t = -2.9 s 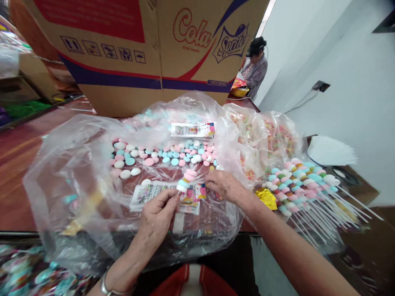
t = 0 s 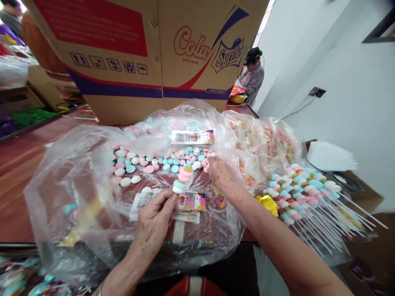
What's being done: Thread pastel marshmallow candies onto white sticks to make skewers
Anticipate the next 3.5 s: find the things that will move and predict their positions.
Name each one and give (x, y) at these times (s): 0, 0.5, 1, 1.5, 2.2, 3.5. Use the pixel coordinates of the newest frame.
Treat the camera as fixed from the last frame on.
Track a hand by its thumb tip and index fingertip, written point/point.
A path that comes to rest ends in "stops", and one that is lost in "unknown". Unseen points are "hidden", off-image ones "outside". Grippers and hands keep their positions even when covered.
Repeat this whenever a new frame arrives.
pastel marshmallow skewer: (182, 180) (183, 182) (185, 185) (186, 187) (191, 190) (189, 187)
small gummy ring candy: (188, 169) (190, 172) (192, 175) (194, 178) (199, 181) (193, 180)
white marshmallow: hidden (210, 169) (196, 179) (206, 173) (204, 173) (195, 176)
right hand: (212, 168)/(206, 163) (213, 173)/(205, 168) (203, 182)/(197, 178) (204, 176)/(205, 173) (204, 175)/(205, 171) (198, 181)/(193, 172)

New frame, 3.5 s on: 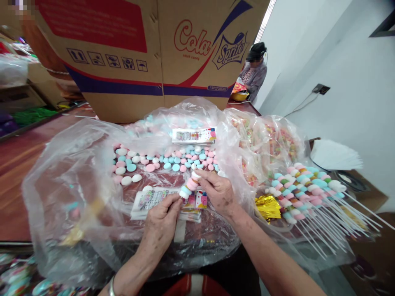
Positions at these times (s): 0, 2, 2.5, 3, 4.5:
pastel marshmallow skewer: (189, 186) (206, 175) (223, 181) (220, 185) (211, 192)
small gummy ring candy: (194, 179) (209, 169) (224, 174) (219, 178) hidden
white marshmallow: (196, 175) (208, 161) (223, 167) (218, 172) (207, 181)
clear printed candy wrapper: (173, 198) (173, 198) (173, 198) (174, 200) (204, 202)
left hand: (180, 201)/(184, 200) (205, 201)/(201, 205) (182, 196)/(179, 195) (187, 195)/(186, 200) (203, 196)/(201, 204)
right hand: (199, 181)/(194, 171) (205, 181)/(204, 168) (222, 182)/(218, 170) (218, 188)/(214, 177) (213, 193)/(211, 201)

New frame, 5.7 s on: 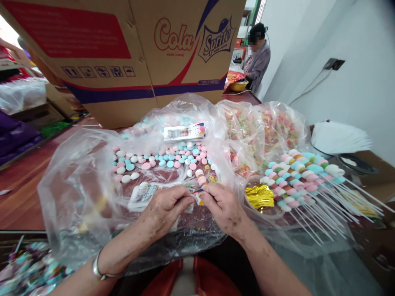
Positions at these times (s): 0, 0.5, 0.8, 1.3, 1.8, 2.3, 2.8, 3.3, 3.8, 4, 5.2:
pastel marshmallow skewer: (202, 183) (202, 183) (202, 183) (202, 183) (209, 176) (205, 181) (205, 193) (203, 199) (206, 200) (207, 198) hidden
small gummy ring candy: hidden hidden hidden hidden (202, 171) (191, 177) (195, 191) (194, 198) hidden hidden hidden
white marshmallow: (199, 173) (199, 173) (199, 173) (199, 173) (201, 168) (189, 176) (192, 190) (184, 199) hidden hidden hidden
clear printed candy wrapper: (193, 200) (187, 204) (180, 208) (164, 200) (167, 198) (162, 200) (160, 201) (164, 201) (168, 207) (168, 210) hidden
left hand: (192, 198)/(189, 207) (195, 208)/(193, 213) (189, 210)/(192, 216) (178, 197)/(180, 209) (174, 196)/(169, 207) (171, 195)/(170, 204) (176, 197)/(168, 206) (182, 198)/(172, 208) (189, 213)/(185, 211) (192, 216)/(188, 215) unknown
right hand: (203, 193)/(204, 202) (206, 200)/(205, 205) (205, 206)/(205, 200) (209, 190)/(208, 191) (224, 192)/(217, 188) (236, 193)/(224, 188) (238, 198)/(225, 193) (237, 196)/(224, 196) (233, 195)/(226, 199) (234, 195)/(228, 198) (223, 201)/(220, 209)

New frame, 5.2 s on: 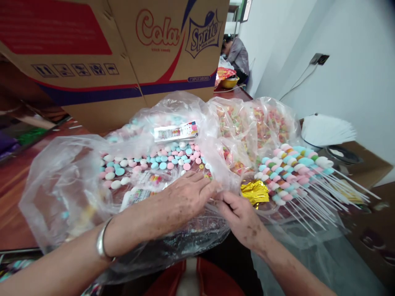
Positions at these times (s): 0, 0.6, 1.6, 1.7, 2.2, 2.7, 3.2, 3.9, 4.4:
pastel marshmallow skewer: hidden (184, 185) (186, 182) (184, 187) (179, 189) (181, 187) (187, 178) (181, 188) (182, 186)
white marshmallow: hidden (167, 175) (177, 168) (173, 172) (169, 174) (171, 171) (178, 164) (173, 172) (173, 171)
clear printed candy wrapper: hidden (151, 169) (172, 163) (171, 169) (167, 169) (167, 165) (175, 160) (169, 167) (169, 165)
right hand: (218, 202)/(215, 210) (208, 203)/(202, 206) (202, 206)/(196, 211) (201, 209)/(196, 215) (191, 215)/(189, 222) (197, 212)/(191, 217) (199, 202)/(196, 210) (199, 213)/(190, 216) (196, 208)/(192, 218)

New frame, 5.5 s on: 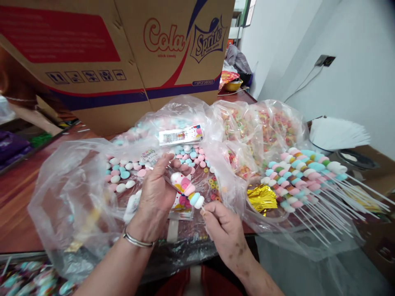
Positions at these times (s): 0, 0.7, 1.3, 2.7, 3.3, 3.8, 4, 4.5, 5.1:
pastel marshmallow skewer: (188, 190) (192, 190) (193, 190) (197, 187) (193, 193) (197, 193) (195, 189) (189, 193) (190, 191)
clear printed candy wrapper: (168, 171) (185, 171) (184, 174) (190, 173) (186, 180) (189, 184) (188, 178) (180, 177) (183, 178)
left hand: (171, 151)/(172, 157) (196, 166)/(193, 172) (191, 164)/(189, 166) (193, 169)/(198, 171) (189, 159)/(188, 167) (196, 164)/(192, 172) (194, 163)/(195, 172) (183, 157)/(184, 162) (179, 160)/(183, 165)
right hand: (205, 212)/(202, 221) (199, 207)/(196, 216) (204, 207)/(202, 216) (205, 202)/(203, 211) (207, 212)/(201, 216) (211, 209)/(204, 212) (206, 206)/(201, 212) (203, 214)/(200, 223) (205, 213)/(198, 221)

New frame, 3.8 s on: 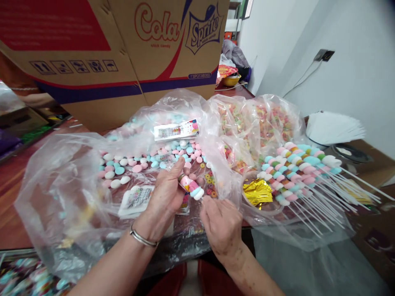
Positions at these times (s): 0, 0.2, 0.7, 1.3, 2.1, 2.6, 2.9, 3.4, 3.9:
clear printed candy wrapper: (184, 178) (183, 172) (175, 172) (178, 172) (181, 174) (182, 176) (183, 175) (190, 170) (183, 174)
left hand: (191, 158)/(187, 167) (188, 158)/(190, 166) (178, 152)/(178, 156) (174, 155)/(178, 160) (177, 157)/(181, 162) (182, 158)/(184, 167) (187, 156)/(185, 167) (195, 162)/(194, 170) (195, 162)/(190, 169)
right hand: (206, 203)/(199, 206) (201, 201)/(196, 207) (198, 208)/(195, 218) (200, 208)/(193, 215) (201, 205)/(196, 214) (205, 207)/(197, 211) (204, 204)/(197, 209) (207, 200)/(200, 204) (204, 204)/(199, 213)

